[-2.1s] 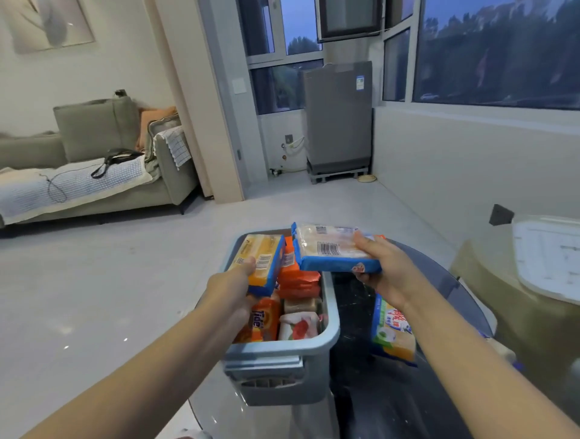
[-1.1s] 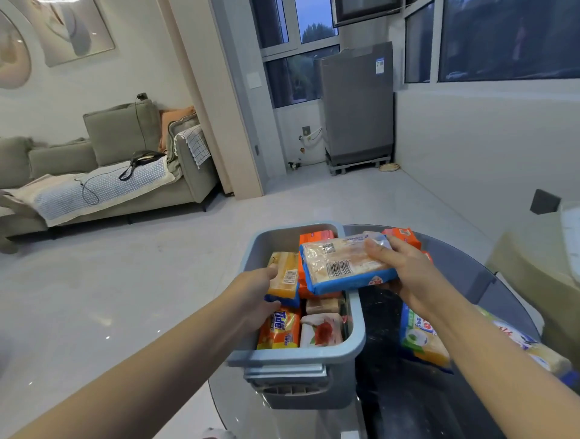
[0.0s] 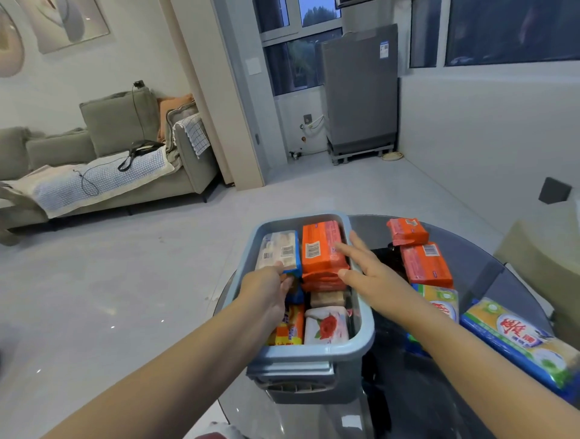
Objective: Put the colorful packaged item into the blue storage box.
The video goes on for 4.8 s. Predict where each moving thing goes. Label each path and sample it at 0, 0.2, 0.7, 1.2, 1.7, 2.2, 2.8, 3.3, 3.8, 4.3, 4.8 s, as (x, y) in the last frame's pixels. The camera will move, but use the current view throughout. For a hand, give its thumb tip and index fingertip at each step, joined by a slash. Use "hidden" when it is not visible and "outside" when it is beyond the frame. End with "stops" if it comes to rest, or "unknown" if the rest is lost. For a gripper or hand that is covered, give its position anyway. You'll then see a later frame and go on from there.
green, yellow and blue soap pack: (435, 312) (435, 312) (435, 312) (435, 312) (435, 312) (435, 312) (444, 322) (455, 322) (415, 275) (314, 295) (328, 316)
green, yellow and blue soap pack: (521, 342) (521, 342) (521, 342) (521, 342) (521, 342) (521, 342) (529, 350) (539, 344) (504, 299) (402, 279) (387, 282)
left hand: (287, 267)/(274, 263) (290, 278)/(281, 276) (288, 266)/(283, 274) (289, 269)/(280, 275) (347, 255)/(349, 252) (446, 280)/(427, 274) (461, 317)/(416, 297) (465, 308)/(415, 275) (414, 250)/(363, 228) (322, 277)/(320, 279) (336, 305)/(324, 316)
right hand: (335, 267)/(332, 234) (336, 266)/(334, 234) (336, 266)/(331, 237) (339, 266)/(333, 237) (394, 256)/(384, 238) (484, 303)/(489, 283) (477, 331)/(497, 310) (483, 307)/(505, 292) (467, 261)/(458, 247) (387, 241)/(385, 234) (370, 248)/(367, 241)

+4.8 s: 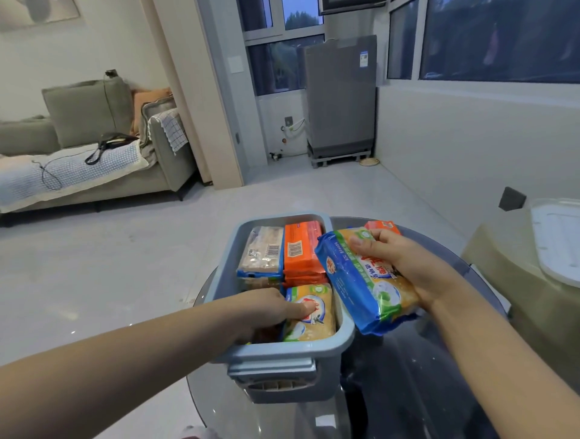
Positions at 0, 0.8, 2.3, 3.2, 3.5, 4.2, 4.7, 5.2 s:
green, yellow and blue soap pack: (367, 280) (356, 281) (310, 303) (310, 311) stops
orange soap pack: (382, 227) (382, 227) (382, 227) (391, 232) (383, 233) (375, 238) (394, 261) (409, 230)
orange soap pack: (408, 261) (408, 261) (408, 261) (409, 266) (398, 266) (397, 268) (412, 289) (438, 267)
left hand: (317, 303)/(304, 314) (303, 270)/(293, 287) (307, 289)/(302, 300) (400, 223)/(396, 232) (400, 229)/(390, 235) (398, 242)/(397, 243) (410, 253)/(407, 260) (417, 220)/(409, 228)
right hand: (351, 247)/(348, 240) (338, 246)/(343, 246) (318, 276)/(317, 251) (406, 248)/(415, 248) (396, 262)/(420, 269) (395, 266)/(411, 264) (423, 252)/(421, 275) (439, 221)/(427, 230)

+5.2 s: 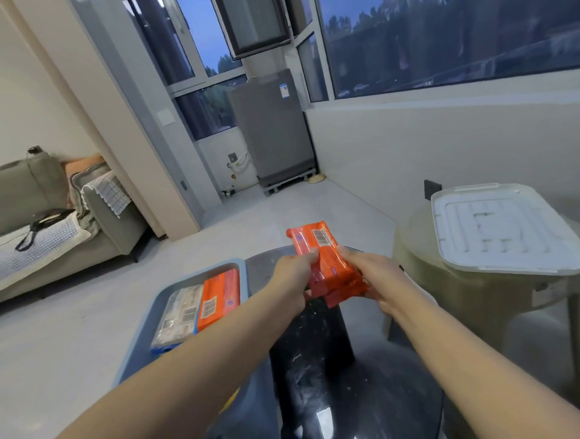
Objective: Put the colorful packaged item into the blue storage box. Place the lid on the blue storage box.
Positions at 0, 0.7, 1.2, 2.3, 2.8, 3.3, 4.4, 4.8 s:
orange soap pack: (320, 256) (140, 355) (162, 393) (149, 424) hidden hidden hidden hidden
orange soap pack: (345, 289) (233, 304) (229, 311) (176, 343) (178, 371) (185, 380) (223, 278) (223, 278)
blue storage box: (199, 348) (199, 348) (199, 348) (199, 348) (199, 348) (199, 348) (259, 334) (263, 332)
left hand: (319, 248)/(318, 255) (150, 330)/(151, 316) (171, 354)/(169, 329) (146, 335)/(143, 310) (143, 357)/(142, 346) (133, 365)/(128, 348) (169, 295)/(166, 293) (193, 346)/(180, 339)
right hand: (335, 246)/(332, 255) (233, 286)/(236, 266) (223, 294)/(228, 275) (160, 331)/(176, 286) (155, 343)/(159, 343) (171, 350)/(168, 334) (300, 247)/(324, 240) (319, 244)/(318, 260)

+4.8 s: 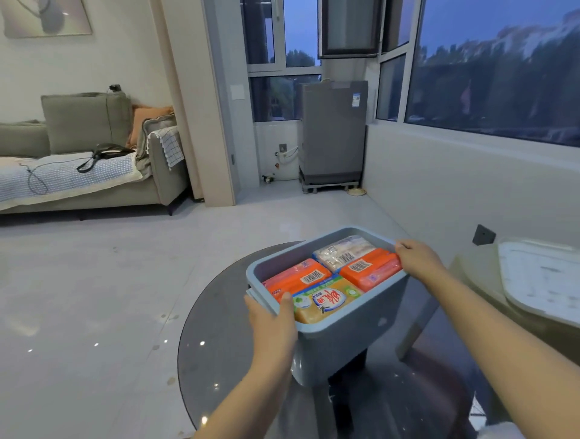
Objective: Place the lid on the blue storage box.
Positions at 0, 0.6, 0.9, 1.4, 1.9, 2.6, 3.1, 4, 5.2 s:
blue storage box: (328, 303) (331, 279) stops
white plastic lid with handle: (542, 279) (542, 279) (542, 279) (542, 279) outside (545, 240) (454, 178) (334, 220) (329, 249)
left hand: (284, 291)/(268, 283) (272, 249)/(275, 252) (271, 240)/(254, 237) (452, 254)/(461, 253) (524, 291)/(520, 286) (526, 227)/(527, 213) (436, 168)/(408, 149) (262, 220)/(257, 216) (270, 250)/(264, 253)
right hand: (399, 245)/(393, 258) (408, 247)/(396, 255) (406, 246)/(401, 260) (498, 267)/(489, 263) (557, 310)/(552, 310) (540, 252)/(545, 246) (485, 186)/(480, 188) (409, 214)/(409, 207) (390, 244)/(390, 248)

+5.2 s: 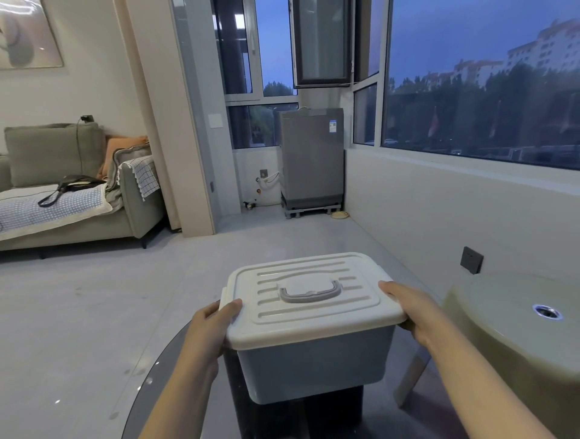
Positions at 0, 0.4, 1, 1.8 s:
blue storage box: (314, 348) (314, 348) (291, 339) (280, 319)
white plastic lid with handle: (310, 295) (310, 295) (288, 292) (276, 275)
left hand: (239, 301)/(234, 303) (235, 301)/(237, 299) (213, 305)/(215, 303) (207, 289)/(200, 287)
right hand: (379, 285)/(380, 289) (382, 283)/(381, 279) (362, 283)/(363, 272) (343, 265)/(340, 257)

